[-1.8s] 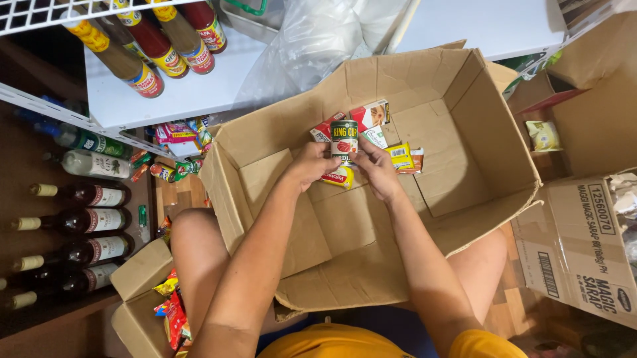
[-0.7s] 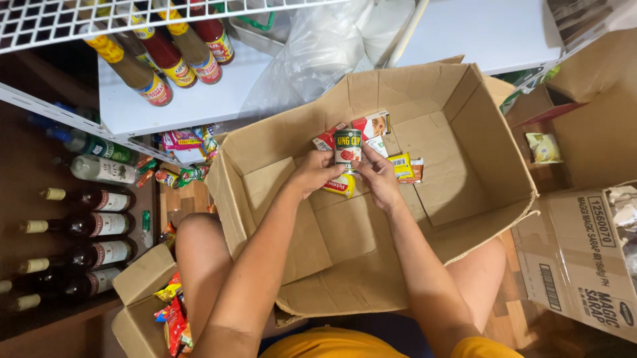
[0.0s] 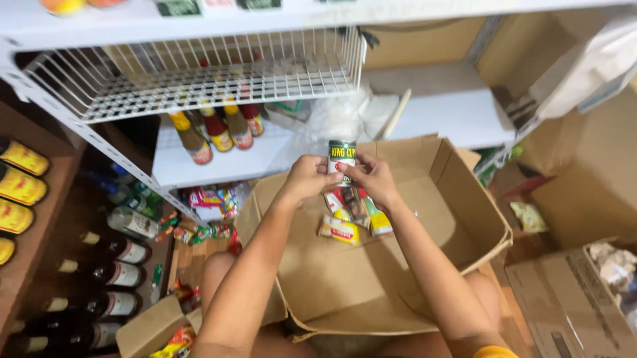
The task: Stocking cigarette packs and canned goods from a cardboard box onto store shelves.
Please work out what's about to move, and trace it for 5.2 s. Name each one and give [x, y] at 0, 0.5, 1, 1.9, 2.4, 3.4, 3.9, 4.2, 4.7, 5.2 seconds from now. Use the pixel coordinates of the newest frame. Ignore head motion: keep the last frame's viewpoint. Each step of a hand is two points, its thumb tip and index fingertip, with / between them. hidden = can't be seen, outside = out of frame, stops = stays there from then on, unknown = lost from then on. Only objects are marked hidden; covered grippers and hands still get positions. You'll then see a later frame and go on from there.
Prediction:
King Cup sardine can: [341, 161] [250, 75] outside outside outside outside outside hidden hidden hidden
red and white Chesterfield cigarette pack: [335, 200] [335, 200] [335, 200] [335, 200] [335, 200] [335, 200] [335, 200] [335, 200] [335, 200] [354, 207]
left hand: [340, 176]/[342, 168] [255, 96]/[254, 83] [179, 28]/[163, 2] [158, 8]/outside [156, 6]/[144, 0] [181, 38]/outside [336, 168]/[321, 145] [353, 211]/[344, 190] [357, 230]/[348, 209] [356, 223]/[347, 215]
right hand: [343, 167]/[343, 156] [249, 82]/[249, 63] [176, 15]/outside [176, 57]/outside [173, 56]/outside [207, 108]/[201, 56] [352, 181]/[356, 159] [380, 212]/[389, 190] [360, 241]/[358, 222] [360, 226]/[375, 199]

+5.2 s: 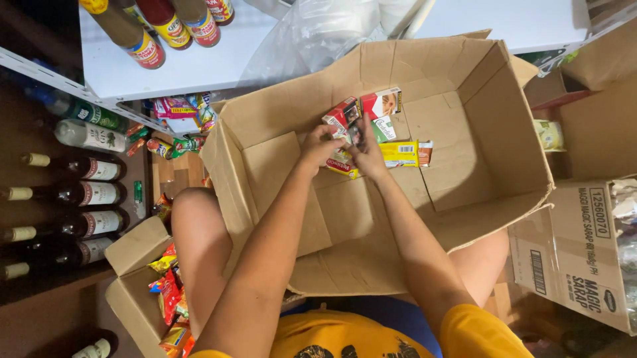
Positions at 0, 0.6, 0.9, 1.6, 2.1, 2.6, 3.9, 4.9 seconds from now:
red and white Chesterfield cigarette pack: [342, 119] [342, 119] [362, 142] [355, 122] [369, 119] [362, 125] [359, 109] outside
left hand: [344, 140]/[334, 128] [334, 116]/[326, 116] [355, 112]/[359, 122] [340, 111]/[344, 103] [347, 120]/[351, 104] [351, 131]/[345, 109] [353, 143]/[343, 93] outside
right hand: [349, 145]/[371, 110] [369, 125]/[375, 113] [377, 115]/[355, 111] [371, 121]/[371, 97] [366, 124]/[362, 106] [384, 118]/[366, 118] [361, 140]/[377, 94] outside

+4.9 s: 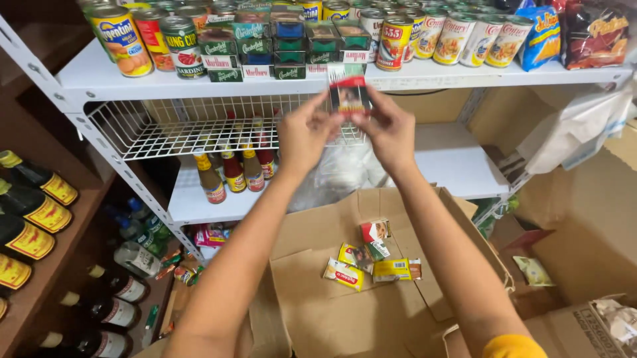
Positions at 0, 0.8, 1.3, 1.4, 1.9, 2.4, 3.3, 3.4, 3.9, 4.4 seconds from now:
red and white Chesterfield cigarette pack: [348, 92] [324, 30] [321, 24] [317, 18] [317, 18] [317, 18] [317, 18] [317, 18] hidden hidden
left hand: [340, 120]/[329, 94] [315, 44]/[313, 41] [304, 43]/[302, 32] [303, 45]/[300, 30] [310, 50]/[303, 27] [314, 58]/[305, 30] [327, 95]/[317, 67] [338, 122]/[330, 95] [341, 228]/[337, 215] [339, 277]/[330, 260]
right hand: [354, 121]/[367, 87] [330, 42]/[341, 18] [339, 46]/[343, 11] [342, 53]/[347, 12] [332, 63]/[339, 17] [332, 70]/[330, 19] [348, 97]/[358, 56] [360, 121]/[369, 87] [385, 224]/[387, 211] [373, 264]/[377, 246]

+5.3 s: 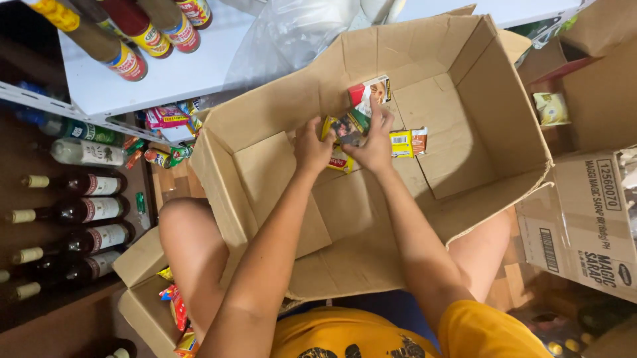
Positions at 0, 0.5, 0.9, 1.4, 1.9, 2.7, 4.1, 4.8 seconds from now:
green and white Chesterfield cigarette pack: [352, 124] [348, 121] [344, 114] [344, 109] [359, 116] [353, 114] [323, 12] outside
left hand: [331, 134]/[318, 119] [325, 113]/[334, 106] [328, 113]/[334, 102] [319, 106]/[326, 97] [336, 117]/[343, 102] [338, 126]/[334, 100] [318, 61]/outside outside
right hand: [346, 146]/[376, 95] [356, 154]/[374, 80] [352, 150]/[374, 82] [344, 137]/[359, 86] [362, 120]/[359, 96] [372, 115]/[377, 82] [337, 61]/outside outside

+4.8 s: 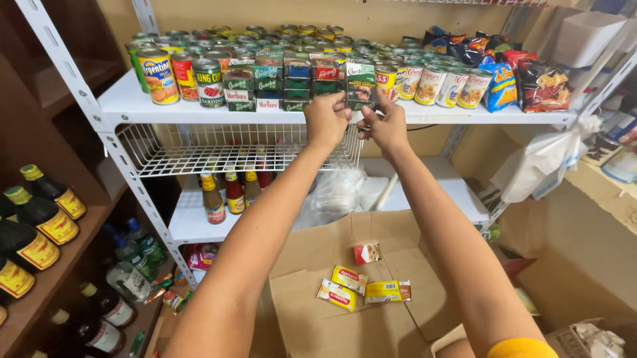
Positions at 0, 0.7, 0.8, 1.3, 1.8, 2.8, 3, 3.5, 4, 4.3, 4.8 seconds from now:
yellow Rebisco cracker packet: [336, 294] [336, 294] [336, 294] [336, 294] [336, 294] [336, 294] [336, 294] [336, 294] [341, 297] [344, 280] [348, 279]
left hand: [347, 111]/[344, 91] [347, 100]/[339, 84] [346, 101]/[340, 86] [352, 108]/[342, 85] [352, 110]/[343, 87] [368, 191]/[359, 165] [355, 253]/[350, 237] [341, 311]/[333, 291] [338, 313]/[322, 296] [332, 284]/[330, 284] [342, 304]/[339, 276]
right hand: [363, 109]/[374, 85] [357, 89]/[369, 72] [359, 87]/[370, 73] [367, 94]/[377, 70] [361, 111]/[367, 77] [373, 179]/[395, 153] [379, 238]/[399, 219] [365, 299]/[362, 287] [341, 315]/[360, 295] [349, 290]/[349, 288] [343, 294]/[348, 291]

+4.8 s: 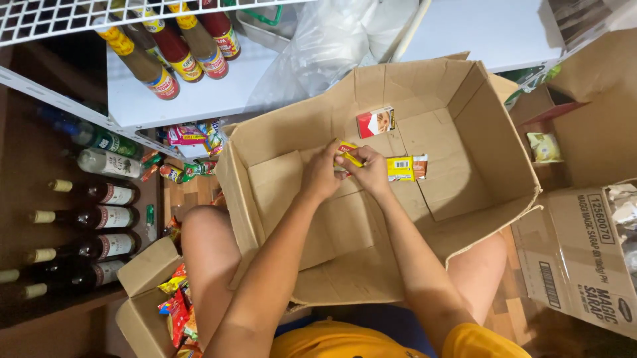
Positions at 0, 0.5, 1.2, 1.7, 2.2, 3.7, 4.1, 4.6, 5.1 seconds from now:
yellow Rebisco cracker packet: [347, 155] [343, 134] [354, 135] [354, 136] [354, 140] [352, 137] [349, 137] [355, 131] [350, 124]
left hand: [341, 172]/[336, 139] [340, 142]/[336, 131] [325, 127]/[330, 130] [325, 128]/[331, 131] [325, 125]/[332, 132] [318, 121]/[336, 127] [332, 141]/[335, 135] [337, 142]/[334, 125] [338, 137]/[314, 112]
right hand: [342, 160]/[348, 155] [359, 141]/[353, 139] [378, 133]/[369, 131] [380, 132]/[370, 132] [384, 130]/[367, 133] [394, 128]/[373, 135] [388, 128]/[374, 139] [394, 131]/[384, 123] [372, 133]/[383, 115]

